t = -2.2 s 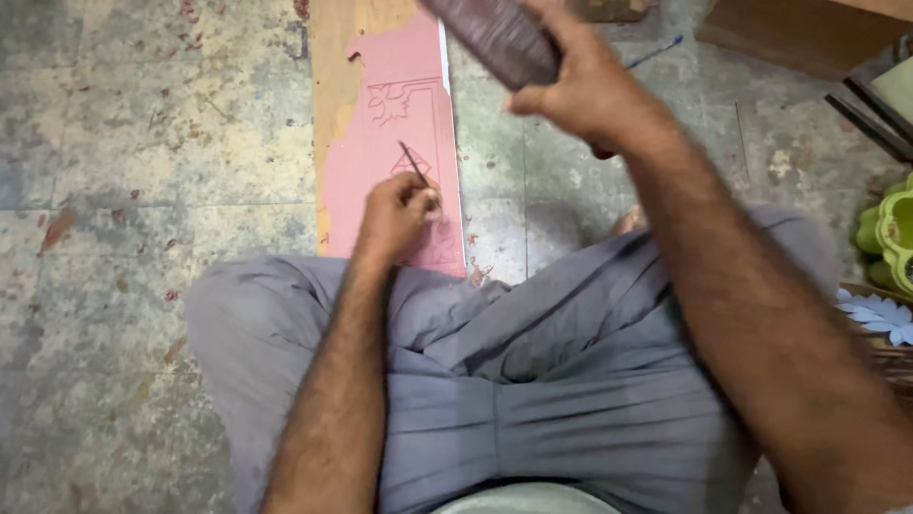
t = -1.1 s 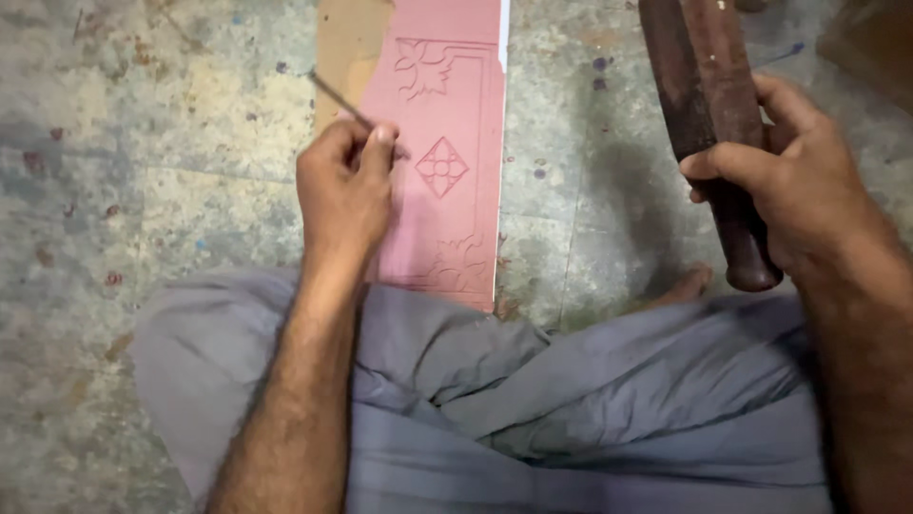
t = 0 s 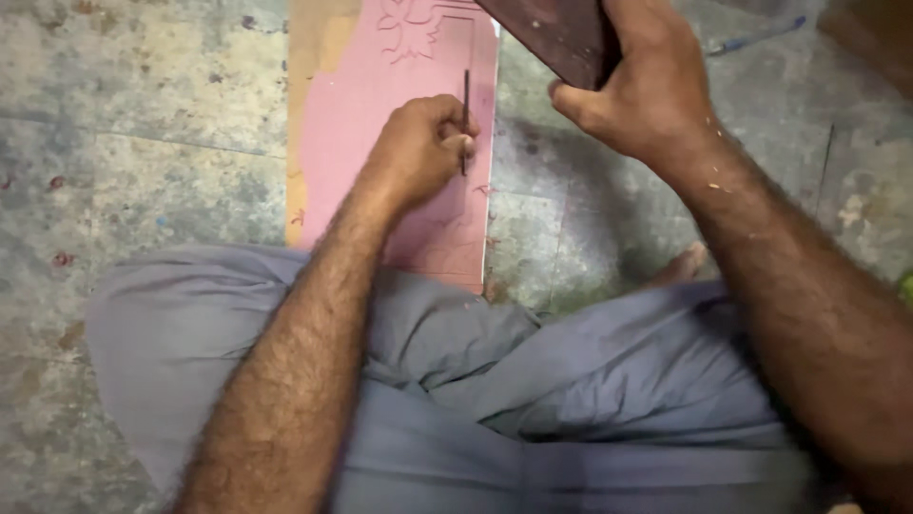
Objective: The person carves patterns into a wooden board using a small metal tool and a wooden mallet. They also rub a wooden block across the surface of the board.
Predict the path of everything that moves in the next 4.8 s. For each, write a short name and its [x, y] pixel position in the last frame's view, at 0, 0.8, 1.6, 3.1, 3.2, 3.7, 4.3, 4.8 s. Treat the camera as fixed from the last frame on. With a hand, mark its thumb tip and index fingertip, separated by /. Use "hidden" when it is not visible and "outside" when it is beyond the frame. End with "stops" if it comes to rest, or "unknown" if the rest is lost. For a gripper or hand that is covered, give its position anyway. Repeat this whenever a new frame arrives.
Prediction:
dark wooden mallet: [564, 36] [564, 39] [571, 60] [543, 68] [541, 80] [536, 94] [540, 79] [532, 88]
thin metal chisel: [465, 123] hidden [460, 129] [477, 134] [477, 142] [475, 156] [476, 142] [481, 147]
left hand: [465, 140]/[468, 137] [541, 255]/[527, 258] [462, 150]/[467, 124] [477, 154]/[479, 151] [476, 154]/[479, 153] [472, 168]/[479, 169] [477, 163]/[477, 161] [479, 161]/[480, 163]
right hand: [564, 87]/[589, 6] [573, 94]/[592, 11] [557, 107]/[573, 34] [536, 102]/[561, 58] [554, 127]/[550, 55] [553, 130]/[533, 52] [558, 121]/[547, 40] [552, 128]/[537, 49]

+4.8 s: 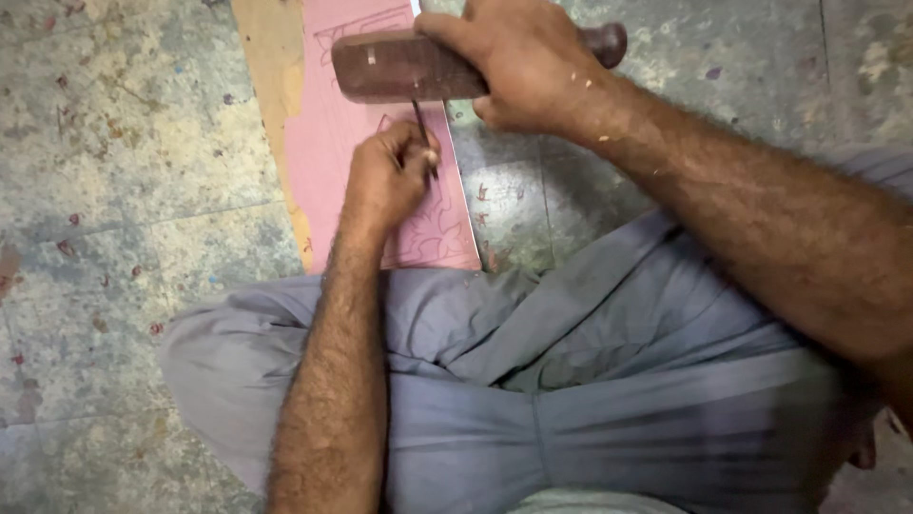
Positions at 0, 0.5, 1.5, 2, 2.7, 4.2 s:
dark wooden mallet: [454, 63] [444, 49] outside outside outside outside
thin metal chisel: [425, 138] [422, 136] [428, 150] [431, 158] hidden [269, 31]
pink-coated carved wooden board: [347, 111] [347, 111] [347, 111] [289, 10] outside outside
left hand: [428, 153]/[428, 154] [429, 157]/[430, 160] [471, 127]/[466, 131] [425, 190]/[414, 174] [405, 187]/[403, 180] [260, 58]/[259, 71]
right hand: [482, 100]/[436, 27] [468, 93]/outside [554, 3]/outside [556, 3]/outside [401, 94]/[416, 103] [414, 125]/[425, 126]

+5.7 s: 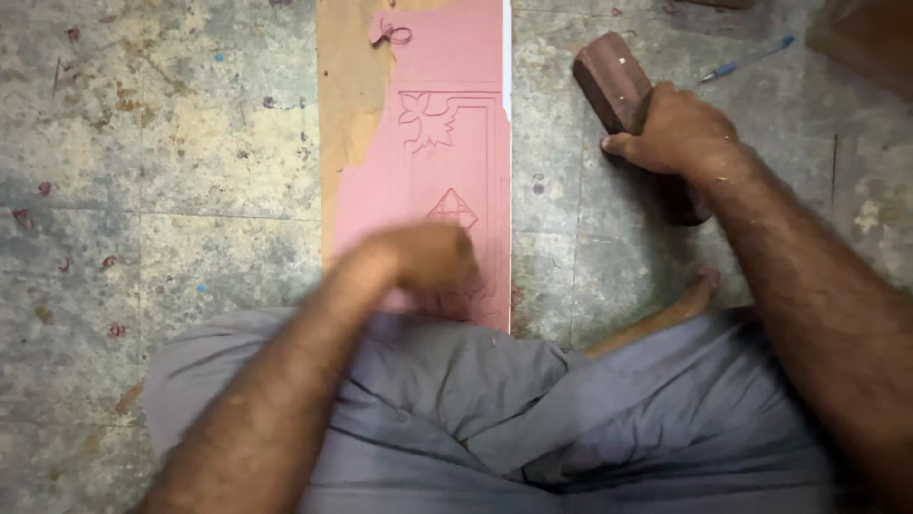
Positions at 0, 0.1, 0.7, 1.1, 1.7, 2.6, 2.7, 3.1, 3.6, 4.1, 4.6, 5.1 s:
dark wooden mallet: [635, 117] [634, 114] [634, 114] [624, 90] [647, 98] [647, 98] [647, 98] [647, 98] [647, 98] [647, 98] [653, 98] [662, 43]
thin metal chisel: hidden hidden [390, 137] [386, 80] [390, 106] [394, 132] [391, 121] [387, 98] [334, 29] outside outside [391, 41]
left hand: [469, 276]/[457, 283] [506, 342]/[489, 343] [402, 126]/[405, 157] [382, 98]/[390, 133] [427, 119]/[428, 148] [403, 118]/[402, 151] [400, 111]/[400, 143] [387, 91]/[392, 125] [277, 37]/[300, 86] outside outside [412, 59]/[410, 42]
right hand: [611, 151]/[664, 112] [608, 148]/[663, 104] [610, 140]/[655, 100] [620, 96]/[653, 67] [573, 210]/[578, 207] [618, 139]/[611, 133] [627, 128]/[627, 125] [544, 199]/[550, 217] [562, 49]/[560, 12] [699, 96]/[725, 53] [632, 130]/[681, 101] [635, 66]/[688, 41]

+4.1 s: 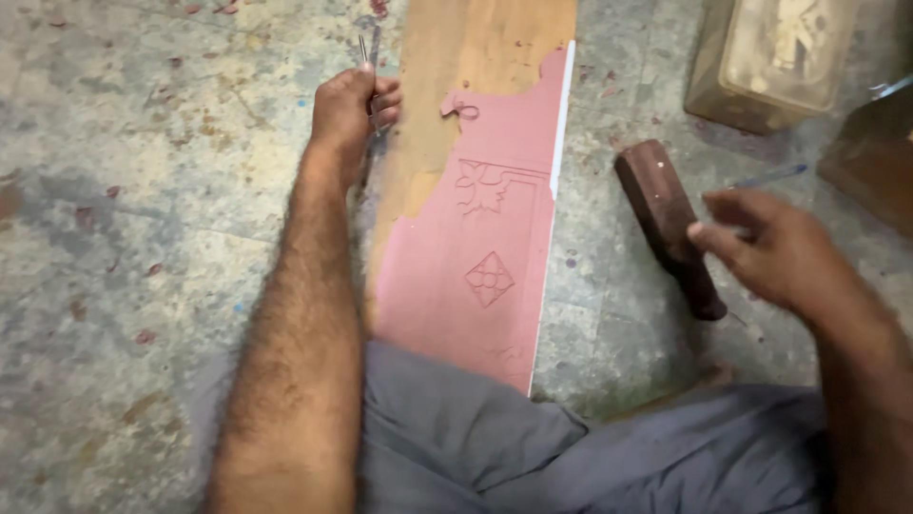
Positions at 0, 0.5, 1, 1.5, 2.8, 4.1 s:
dark wooden mallet: [668, 221] [652, 217] [665, 180] [657, 131] [622, 141] [642, 138]
thin metal chisel: [367, 74] [383, 50] [447, 148] [510, 154] [528, 163] [528, 157]
left hand: [366, 59]/[392, 83] [398, 35]/[402, 31] [461, 164]/[462, 150] [513, 171]/[517, 163] [520, 173]/[531, 174] [520, 174]/[527, 174]
right hand: [693, 229]/[713, 197] [632, 242]/[674, 223] [641, 195]/[683, 181] [645, 168]/[676, 103] [629, 173]/[637, 107] [626, 163]/[650, 124]

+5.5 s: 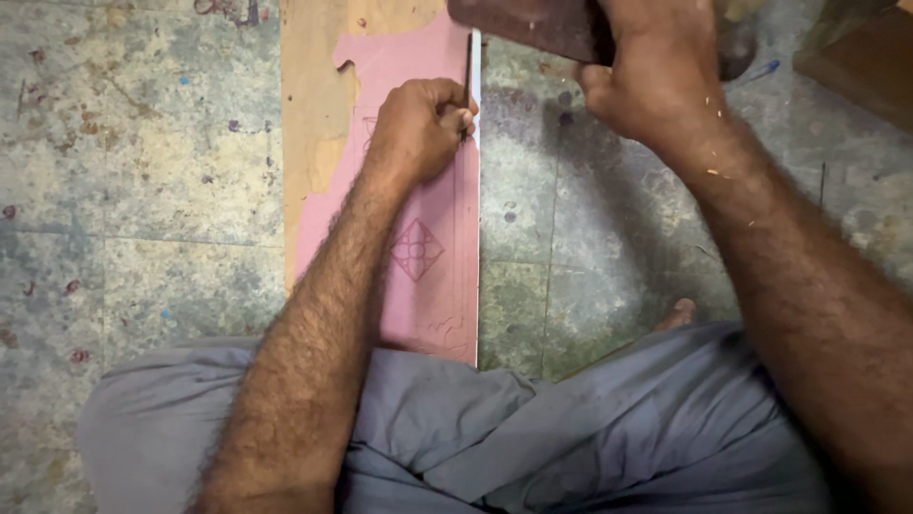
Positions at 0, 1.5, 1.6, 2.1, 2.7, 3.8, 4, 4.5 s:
dark wooden mallet: [571, 26] [577, 28] [557, 34] [552, 33] [566, 30] [558, 48] [563, 56] [559, 59]
thin metal chisel: [468, 86] [468, 96] [469, 96] [465, 102] [462, 108] [462, 113] stops
left hand: [462, 111]/[469, 111] [459, 118]/[469, 123] [464, 123]/[469, 126] [459, 127]/[467, 125] [458, 130]/[466, 136] [457, 141]/[461, 145] stops
right hand: [584, 67]/[594, 1] [546, 62]/outside [583, 84]/outside [571, 83]/outside [560, 69]/outside [579, 96]/[572, 10] [588, 97]/[570, 16] [585, 104]/[568, 19]

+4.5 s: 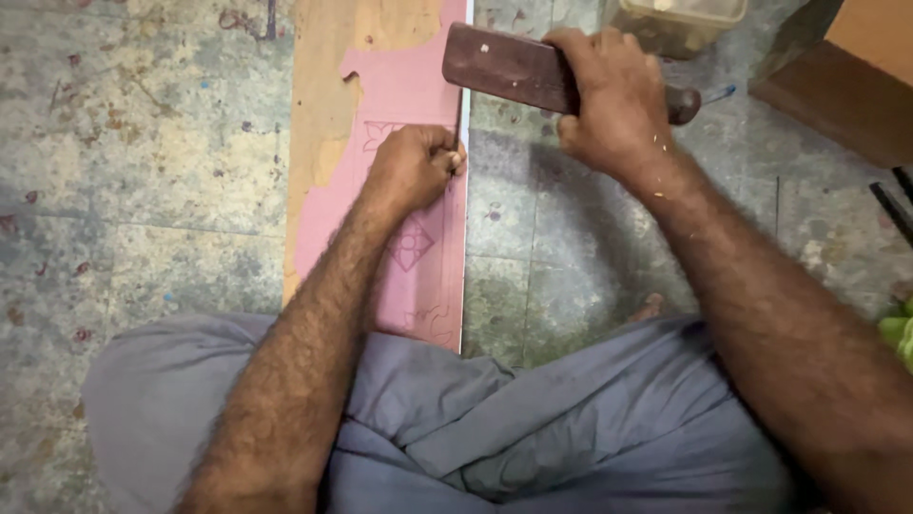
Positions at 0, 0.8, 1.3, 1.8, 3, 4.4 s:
thin metal chisel: [458, 131] [451, 140] [453, 139] [456, 146] [452, 149] [449, 153]
left hand: [453, 155]/[458, 160] [447, 160]/[453, 164] [451, 160]/[456, 161] [454, 163]/[458, 164] [455, 169]/[459, 173] [452, 173]/[454, 181]
right hand: [574, 118]/[558, 41] [557, 116]/[560, 33] [552, 116]/[561, 29] [552, 118]/[564, 35] [554, 128]/[551, 53] [556, 132]/[550, 60]

